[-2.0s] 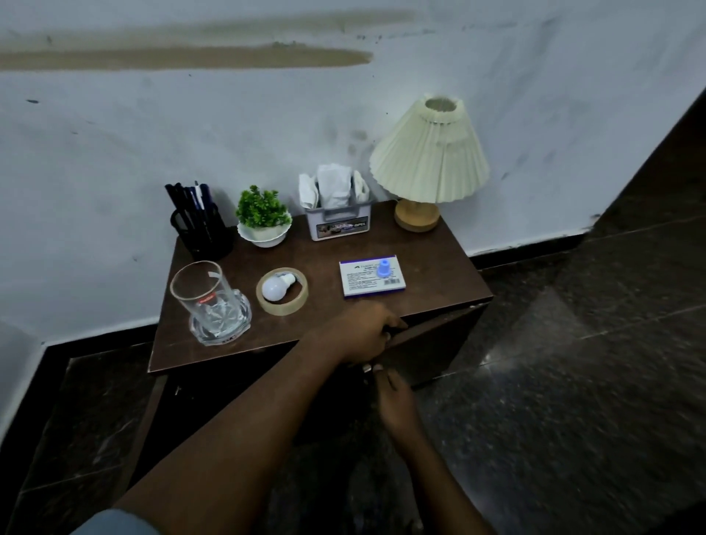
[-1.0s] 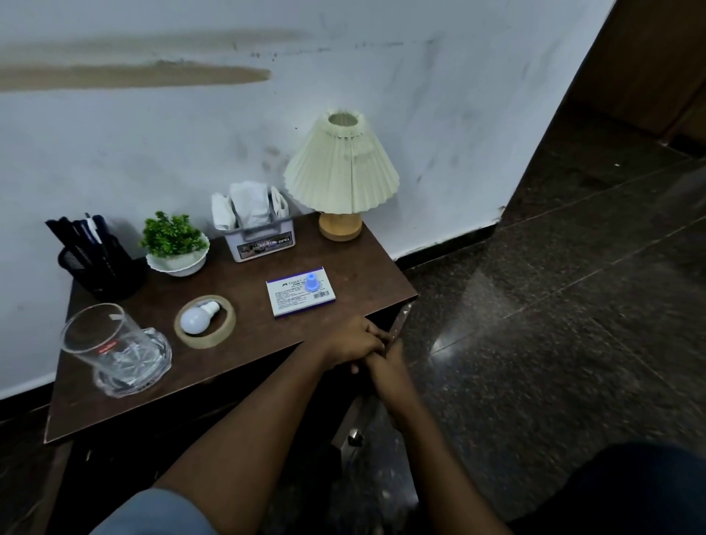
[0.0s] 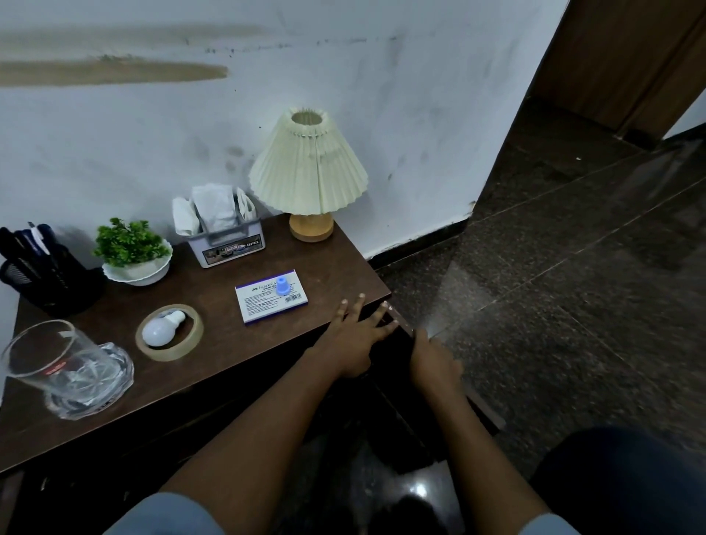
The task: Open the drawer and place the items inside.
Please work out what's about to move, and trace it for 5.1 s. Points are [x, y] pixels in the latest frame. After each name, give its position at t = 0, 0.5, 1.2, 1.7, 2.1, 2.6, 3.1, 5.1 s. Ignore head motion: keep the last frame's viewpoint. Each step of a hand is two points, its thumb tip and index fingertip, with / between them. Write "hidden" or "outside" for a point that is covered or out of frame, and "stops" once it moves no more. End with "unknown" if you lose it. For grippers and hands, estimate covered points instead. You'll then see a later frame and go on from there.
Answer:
brown wooden cabinet door: [430, 392] [414, 359] stops
clear drinking glass: [61, 365] [61, 365] [61, 365] [62, 360] [73, 377] [126, 418] [223, 441] hidden
round glass ashtray: [92, 383] [92, 383] [92, 383] [89, 396] [118, 394] [148, 468] [153, 464] hidden
left hand: [359, 347]/[396, 317] [311, 357]/[330, 312] outside [116, 405]/[56, 379] [118, 397]/[50, 403] [185, 466]/[83, 500] [186, 454]/[100, 500] unknown
right hand: [410, 352]/[418, 338] [331, 351]/[346, 303] [45, 405]/[94, 319] [33, 397]/[67, 337] [46, 420]/[69, 354] [96, 435]/[125, 388] [207, 439]/[208, 427] unknown

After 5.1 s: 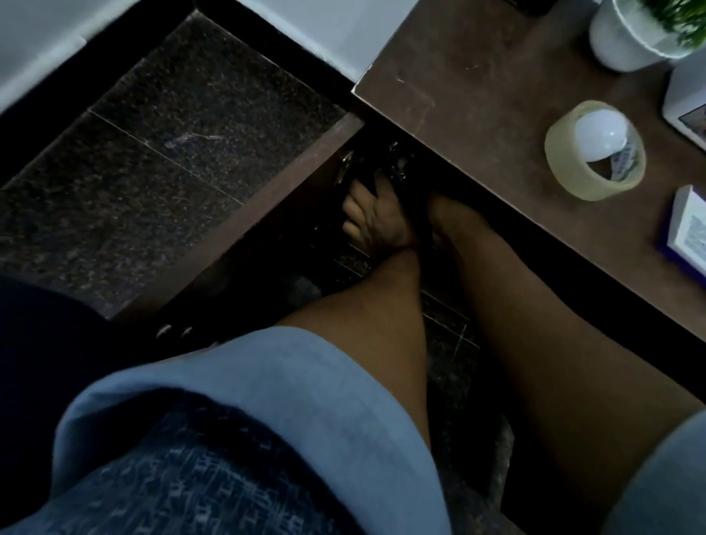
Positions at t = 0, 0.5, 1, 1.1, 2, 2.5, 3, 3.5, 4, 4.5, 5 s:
roll of tan tape: [595, 151] [595, 151] [595, 151] [595, 151] [597, 162] [552, 198] [564, 163] [628, 169] [473, 270] [474, 238] hidden
white light bulb: [601, 136] [601, 136] [601, 136] [601, 136] [643, 130] [565, 204] [583, 184] outside [549, 328] [529, 264] [521, 252]

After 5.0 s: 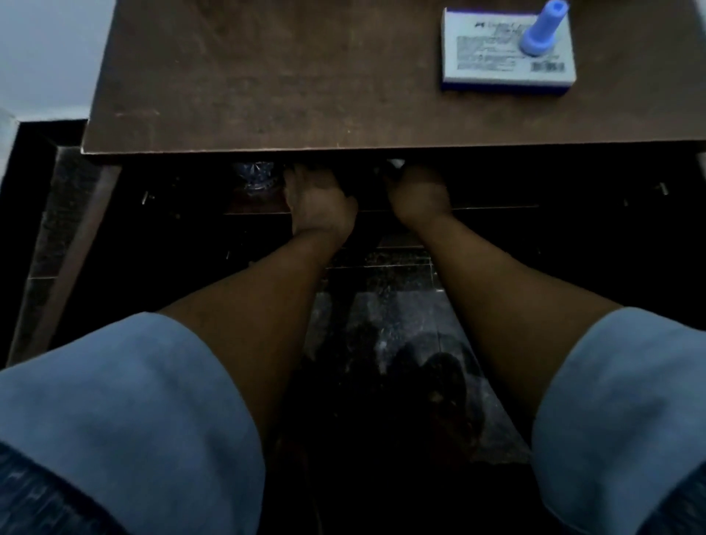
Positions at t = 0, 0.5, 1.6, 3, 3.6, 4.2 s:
white and blue stamp pad box: [507, 51] [507, 51] [504, 55] [475, 177] [467, 178] [474, 174]
small blue stamp: [544, 29] [544, 29] [591, 14] [521, 172] [522, 173] [513, 169]
left hand: [342, 198]/[317, 182] [406, 185]/[394, 196] [508, 88]/[444, 7] [494, 190]/[438, 170] [473, 199]/[431, 186] [463, 198]/[436, 177]
right hand: [381, 171]/[386, 169] [461, 187]/[469, 205] [590, 31]/outside [517, 184]/[516, 178] [512, 193]/[518, 187] [517, 189]/[518, 181]

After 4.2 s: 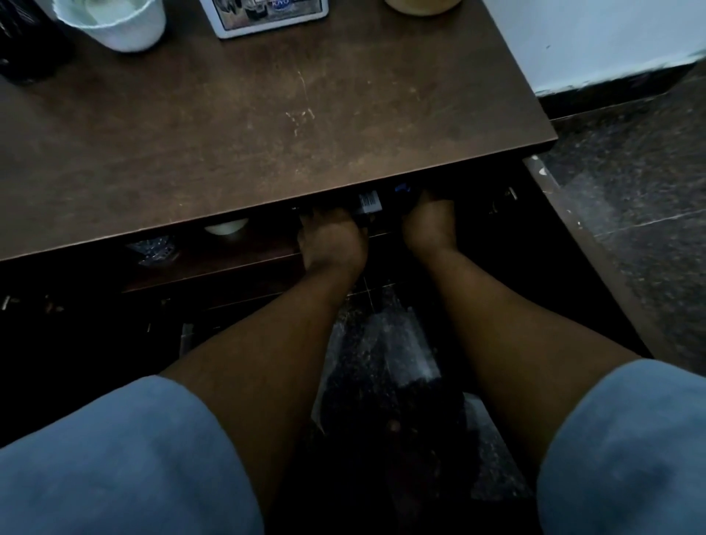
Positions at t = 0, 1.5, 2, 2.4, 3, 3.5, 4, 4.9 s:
brown wooden cabinet door: hidden outside outside [99, 404] [95, 302] stops
white and blue stamp pad box: [364, 203] [348, 209] stops
left hand: [362, 227]/[335, 211] [1, 304]/outside [6, 308]/outside [28, 334]/[45, 194] [164, 300]/[124, 164] [228, 270]/[183, 125] [242, 239]/[195, 121] [405, 258]/[401, 114]
right hand: [415, 207]/[418, 198] outside outside [52, 377]/[92, 358] [188, 306]/[165, 170] [238, 268]/[204, 142] [251, 232]/[222, 138] [423, 237]/[460, 145]

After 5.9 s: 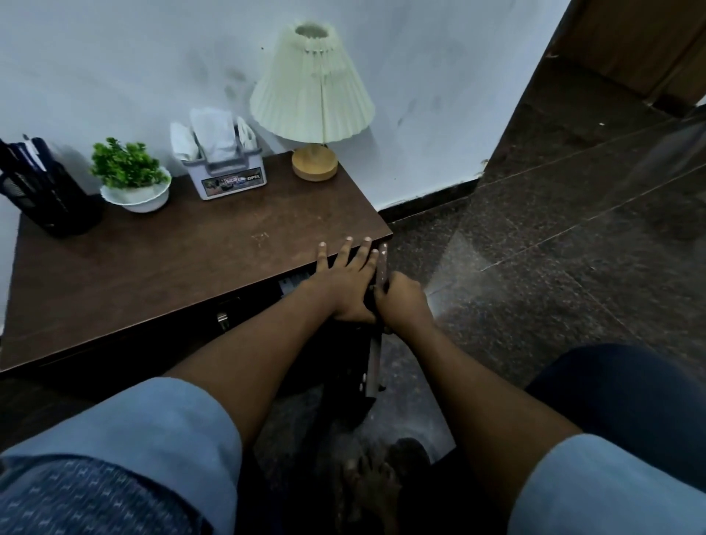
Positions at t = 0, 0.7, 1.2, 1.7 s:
brown wooden cabinet door: [374, 336] [332, 294] stops
left hand: [383, 320]/[375, 247] [296, 329]/[300, 249] [242, 325]/[214, 247] [246, 300]/[213, 247]
right hand: [376, 287]/[382, 294] [303, 307]/[317, 244] [253, 307]/[234, 241] [256, 298]/[240, 245]

